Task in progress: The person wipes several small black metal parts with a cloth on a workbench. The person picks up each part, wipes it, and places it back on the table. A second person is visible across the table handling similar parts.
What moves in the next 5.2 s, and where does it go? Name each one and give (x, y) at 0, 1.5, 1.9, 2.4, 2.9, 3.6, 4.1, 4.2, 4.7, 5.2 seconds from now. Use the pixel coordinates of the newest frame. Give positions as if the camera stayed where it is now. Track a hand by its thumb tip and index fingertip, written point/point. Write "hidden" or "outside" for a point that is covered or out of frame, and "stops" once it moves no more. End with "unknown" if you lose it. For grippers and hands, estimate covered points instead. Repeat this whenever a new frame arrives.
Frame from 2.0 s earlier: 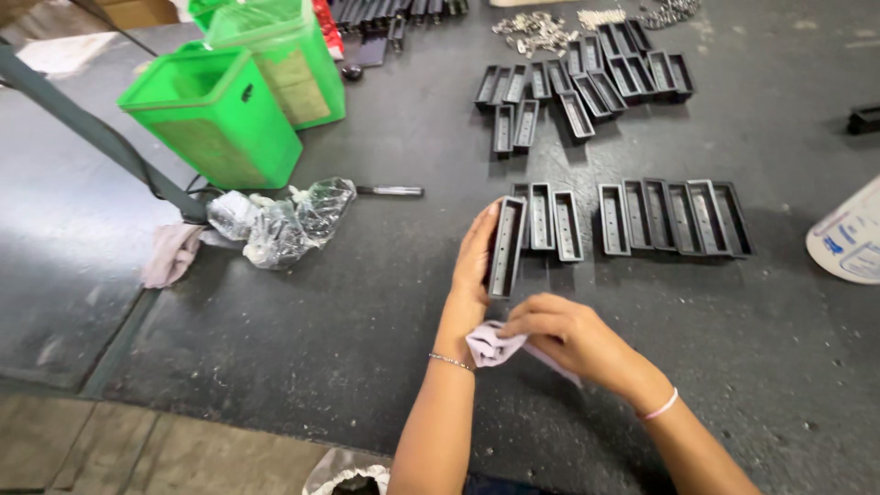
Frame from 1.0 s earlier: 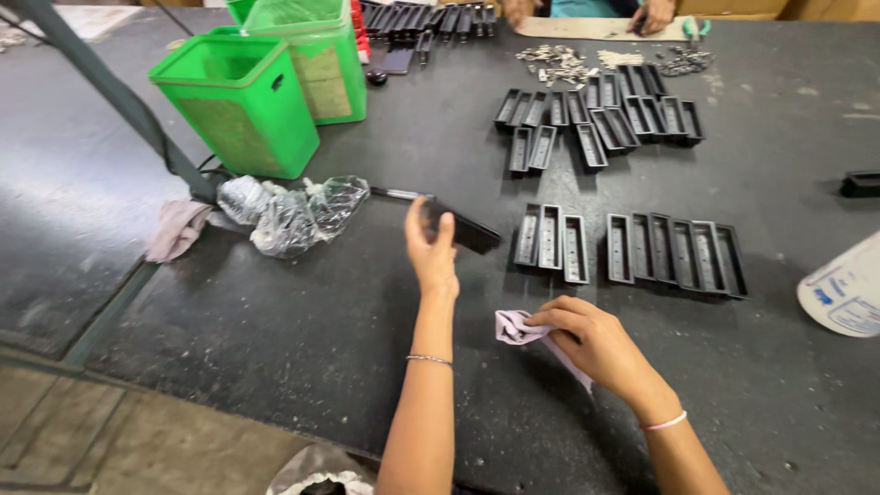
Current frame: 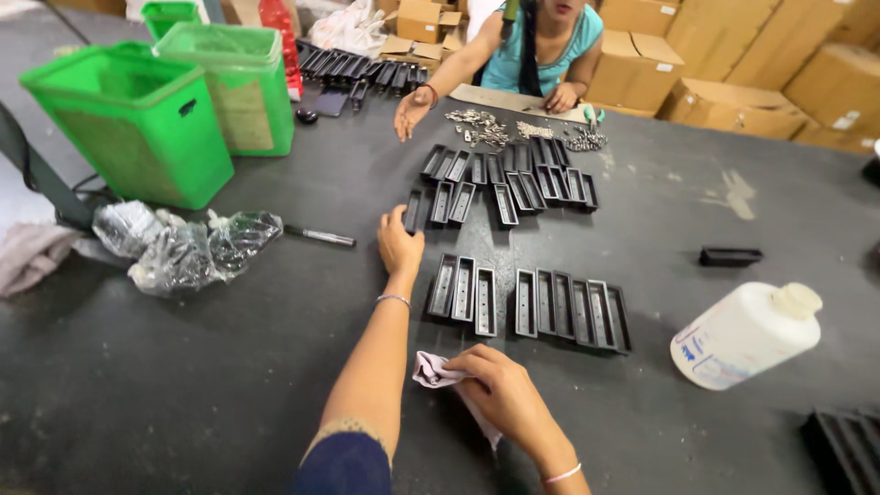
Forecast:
black rectangular metal part: (413, 212) (483, 211) (480, 195) (487, 204) stops
pale lilac wiping cloth: (439, 371) (443, 377) (441, 380) (437, 379) (430, 376) (448, 378) (438, 376) (443, 373) (450, 364) (468, 348)
black marker pen: (322, 235) (322, 235) (322, 235) (322, 235) (322, 235) (322, 235) (300, 235) (337, 217) (402, 157) (402, 157)
left hand: (418, 231)/(404, 205) (457, 220)/(458, 197) (492, 221)/(486, 217) (480, 213)/(476, 216) (488, 215)/(459, 183) (472, 213)/(448, 170) (346, 257)/(344, 242) (354, 243)/(361, 229) (385, 236)/(389, 194) (359, 276)/(371, 238)
right hand: (462, 384)/(451, 368) (466, 390)/(454, 372) (463, 391)/(451, 375) (456, 390)/(447, 373) (457, 389)/(447, 374) (473, 389)/(460, 372) (462, 389)/(450, 373) (465, 385)/(454, 369) (473, 378)/(459, 359) (485, 350)/(478, 329)

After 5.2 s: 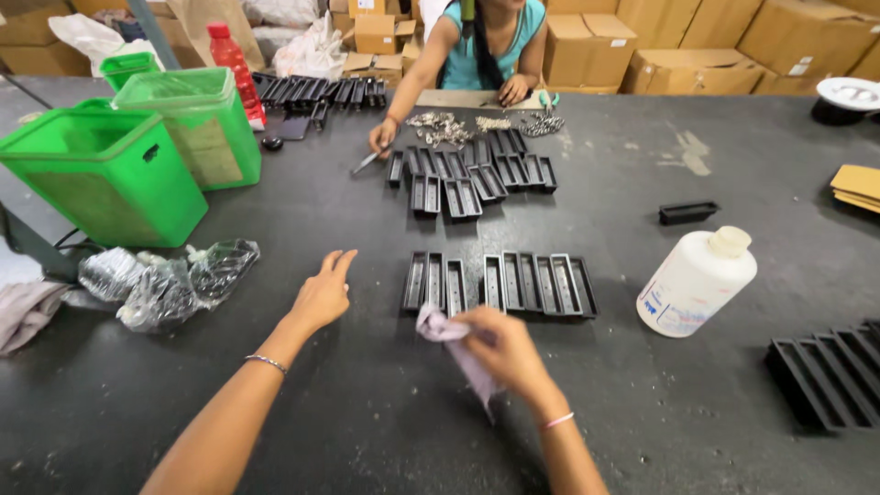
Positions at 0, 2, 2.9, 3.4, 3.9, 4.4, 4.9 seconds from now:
black rectangular metal part: (415, 281) hidden (439, 349) (432, 352) (428, 349) (425, 331) (437, 340)
pale lilac wiping cloth: (451, 337) (456, 277) (483, 298) (477, 322) (480, 331) (475, 321) (469, 296)
right hand: (467, 336)/(458, 318) (469, 284)/(458, 290) (496, 279)/(500, 262) (484, 307)/(479, 269) (478, 307)/(474, 282) (480, 301)/(490, 293) (474, 315)/(469, 280)

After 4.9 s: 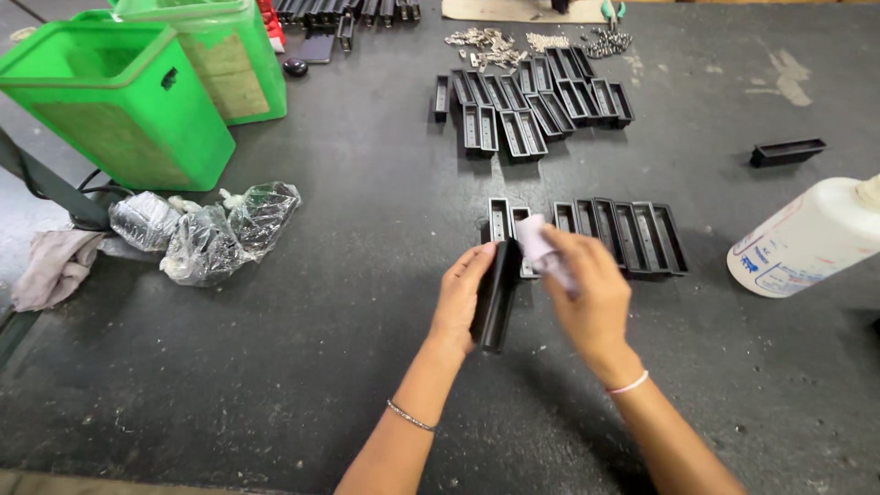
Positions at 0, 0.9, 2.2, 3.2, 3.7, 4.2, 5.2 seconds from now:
black rectangular metal part: (498, 294) (464, 260) (464, 262) (454, 259) (424, 252) (433, 255) (472, 283)
pale lilac wiping cloth: (542, 250) (464, 326) (460, 323) (464, 325) (514, 281) (453, 325) (544, 257)
left hand: (487, 248)/(503, 250) (442, 227)/(458, 231) (447, 232)/(462, 233) (429, 229)/(449, 230) (394, 215)/(419, 221) (408, 219)/(428, 220) (460, 237)/(479, 241)
right hand: (544, 271)/(544, 232) (495, 333)/(459, 313) (491, 333)/(460, 315) (497, 334)/(461, 327) (526, 291)/(506, 266) (481, 337)/(454, 314) (555, 250)/(566, 229)

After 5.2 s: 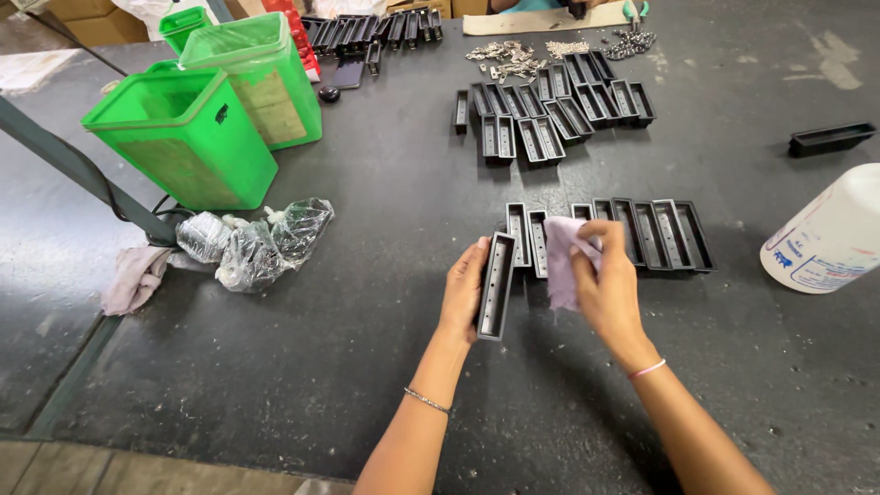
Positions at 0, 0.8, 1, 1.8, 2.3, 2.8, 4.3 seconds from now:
black rectangular metal part: (495, 286) (486, 288) (487, 291) (479, 286) (482, 280) (490, 278) (439, 247)
pale lilac wiping cloth: (564, 258) (509, 287) (515, 280) (519, 274) (516, 278) (528, 270) (486, 346)
left hand: (482, 242)/(501, 245) (477, 245)/(494, 250) (480, 246)/(496, 253) (473, 243)/(491, 249) (471, 238)/(488, 246) (483, 239)/(502, 244) (409, 229)/(406, 218)
right hand: (575, 251)/(585, 229) (535, 296)/(493, 253) (539, 297)/(498, 249) (541, 287)/(508, 238) (536, 295)/(504, 245) (548, 286)/(516, 241) (491, 350)/(467, 334)

